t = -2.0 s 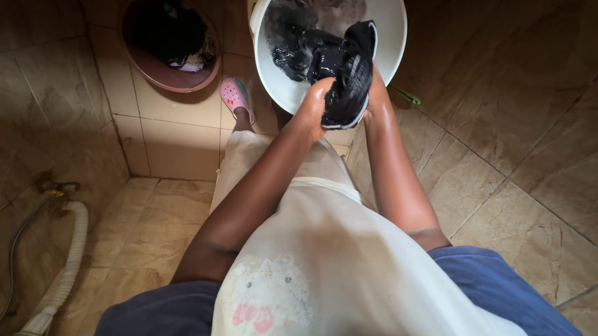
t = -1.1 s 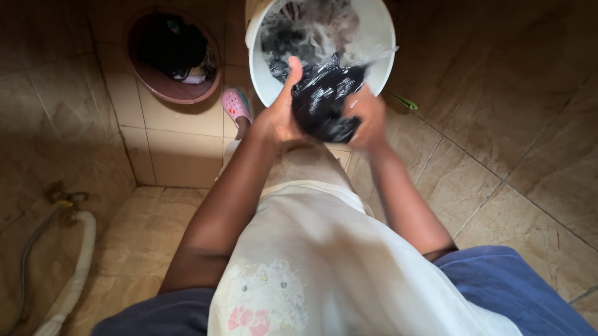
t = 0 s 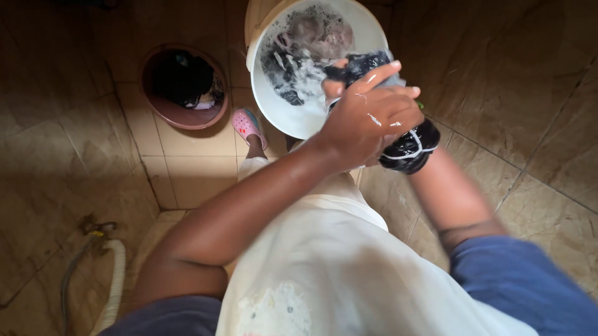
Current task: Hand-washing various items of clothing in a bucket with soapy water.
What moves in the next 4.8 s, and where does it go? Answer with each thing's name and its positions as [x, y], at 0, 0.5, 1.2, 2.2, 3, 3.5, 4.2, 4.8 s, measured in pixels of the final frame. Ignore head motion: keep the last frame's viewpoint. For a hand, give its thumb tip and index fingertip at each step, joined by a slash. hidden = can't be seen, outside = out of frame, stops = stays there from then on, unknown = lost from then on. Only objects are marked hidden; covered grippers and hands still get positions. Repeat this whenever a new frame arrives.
black garment with grey band and white trim: [392, 121] [358, 112] [366, 140] [365, 124] [333, 99] [199, 105] [173, 67] [173, 67]
plain black garment: [288, 86] [288, 86] [288, 86] [288, 86] [288, 86] [288, 86] [288, 86] [299, 64]
left hand: [402, 128]/[415, 121] [377, 121]/[375, 89] [366, 137]/[383, 129] [396, 155]/[406, 160] [349, 128]/[351, 128] [154, 115]/[157, 111] [259, 96]/[265, 87] [284, 87]/[284, 87]
right hand: [341, 81]/[330, 77] [345, 95]/[342, 96] [365, 84]/[356, 86] [349, 107]/[349, 89] [312, 88]/[314, 77] [229, 97]/[223, 80] [310, 79]/[323, 60] [299, 85]/[309, 72]

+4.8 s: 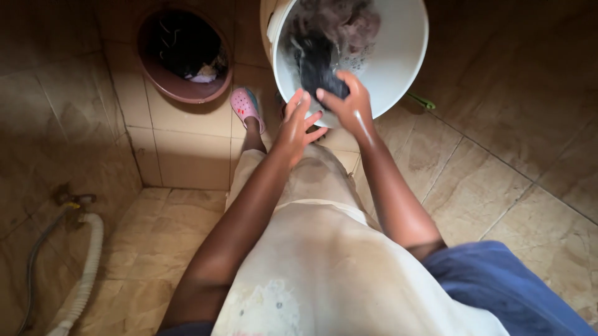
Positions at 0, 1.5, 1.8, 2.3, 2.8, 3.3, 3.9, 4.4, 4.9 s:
plain black garment: [320, 70] [356, 100] [347, 113] [350, 106] [368, 118] [362, 107] [386, 153] [374, 184] [318, 156]
left hand: [304, 94]/[301, 92] [296, 85]/[326, 100] [349, 102]/[353, 100] [350, 99]/[349, 89] [345, 82]/[362, 91] [360, 95]/[370, 97] [395, 152]/[407, 140] [389, 192]/[383, 194] [336, 173]/[324, 149]
right hand: [319, 94]/[331, 80] [344, 115]/[370, 100] [340, 149]/[367, 133] [384, 107]/[395, 100] [387, 103]/[368, 84] [352, 130]/[372, 121] [377, 90]/[377, 94] [343, 141]/[369, 136] [322, 90]/[307, 103]

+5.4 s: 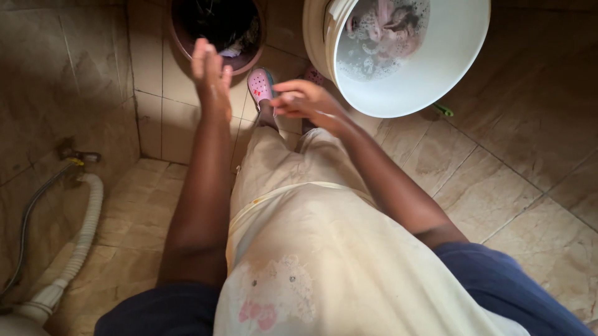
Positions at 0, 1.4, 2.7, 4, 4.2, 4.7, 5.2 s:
small lilac garment: hidden [374, 97] [444, 93] [356, 86] [295, 42] [231, 0] [231, 0]
left hand: [205, 50]/[196, 43] [368, 69]/[348, 68] [420, 80]/[413, 64] [375, 134]/[368, 135] [304, 81]/[310, 81] [319, 96]/[328, 84] [318, 102]/[321, 90]
right hand: [288, 94]/[277, 87] [365, 146]/[371, 122] [440, 87]/[431, 87] [332, 60]/[332, 76] [303, 32]/[292, 25] [393, 45]/[391, 43] [357, 55]/[365, 38]

